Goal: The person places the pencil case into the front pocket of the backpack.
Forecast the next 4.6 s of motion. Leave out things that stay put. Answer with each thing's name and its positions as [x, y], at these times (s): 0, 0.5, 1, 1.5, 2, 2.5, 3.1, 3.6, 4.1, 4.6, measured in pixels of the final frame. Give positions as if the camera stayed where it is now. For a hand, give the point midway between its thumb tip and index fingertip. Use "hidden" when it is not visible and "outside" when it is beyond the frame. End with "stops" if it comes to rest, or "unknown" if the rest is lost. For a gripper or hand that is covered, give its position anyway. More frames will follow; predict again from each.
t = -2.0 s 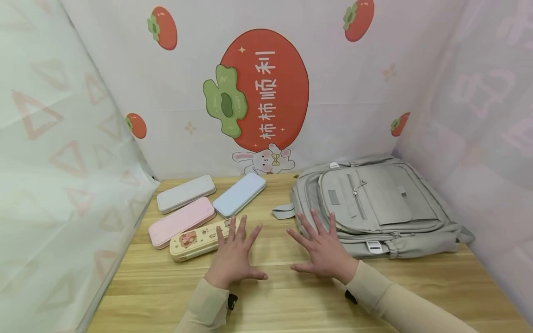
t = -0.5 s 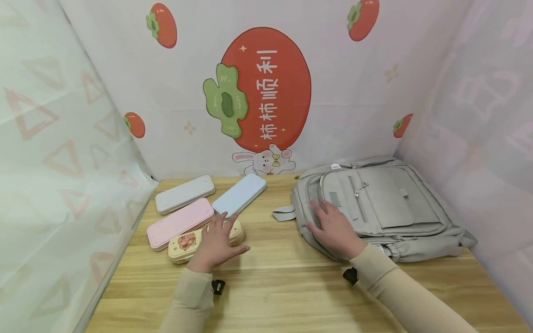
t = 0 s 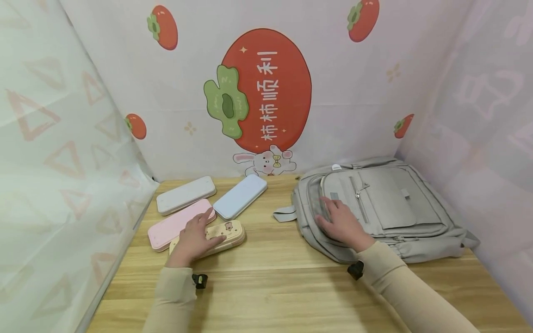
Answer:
yellow cartoon pencil case: [207, 240] [207, 240] [207, 240] [207, 240] [207, 241] [208, 241] [208, 242] [211, 244] [212, 239] [217, 230]
left hand: [217, 223] [200, 228] [187, 238] [178, 243] [175, 247] [179, 252] [178, 252] [177, 251] [178, 248] [184, 241]
right hand: [321, 207] [327, 204] [329, 203] [330, 204] [331, 208] [331, 211] [330, 215] [332, 212] [335, 209] [339, 204]

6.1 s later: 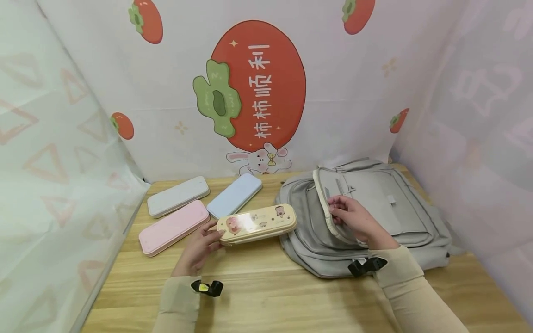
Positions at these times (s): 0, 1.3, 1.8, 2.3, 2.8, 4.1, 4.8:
yellow cartoon pencil case: [257, 224] [279, 224] [288, 223] [299, 225] [305, 226] [307, 225] [309, 224]
left hand: [220, 228] [244, 223] [253, 222] [265, 221] [272, 222] [286, 222] [297, 221]

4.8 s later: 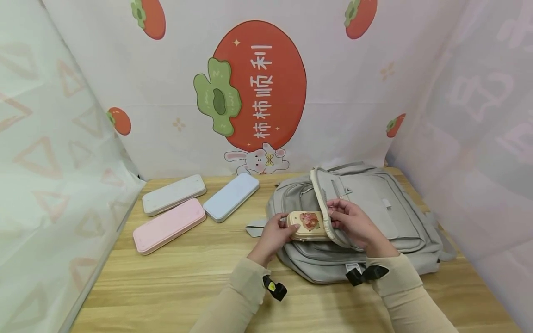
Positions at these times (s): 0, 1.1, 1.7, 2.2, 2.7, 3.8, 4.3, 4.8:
yellow cartoon pencil case: [307, 225] [314, 223] [318, 223] [324, 224] [326, 224] [328, 225] stops
left hand: [295, 221] [304, 219] [311, 220] [313, 220] [313, 221] [312, 222] [314, 221] [319, 223]
right hand: [327, 210] [328, 209] [331, 208] [341, 204] [347, 199] [349, 198] [356, 197] [355, 198]

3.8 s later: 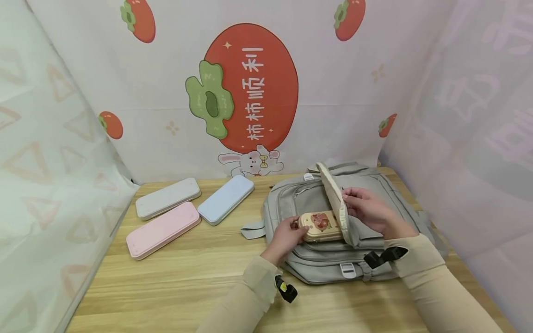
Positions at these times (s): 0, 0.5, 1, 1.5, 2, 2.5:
left hand: [306, 223] [308, 222] [313, 223] [312, 223] [281, 221] [215, 224]
right hand: [341, 198] [348, 197] [347, 198] [344, 199] [345, 196] [355, 195]

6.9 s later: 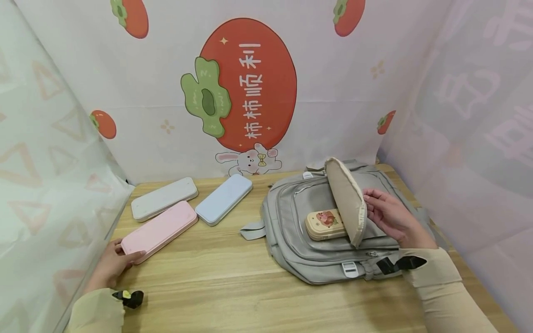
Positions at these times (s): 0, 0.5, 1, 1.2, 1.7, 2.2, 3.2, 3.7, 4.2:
pink pencil case: [159, 230] [158, 230] [157, 232] [156, 232] [153, 235] [151, 237] [150, 221] [155, 218] [167, 212]
left hand: [128, 246] [126, 246] [121, 247] [121, 247] [118, 248] [116, 251] [116, 243] [123, 237] [135, 228]

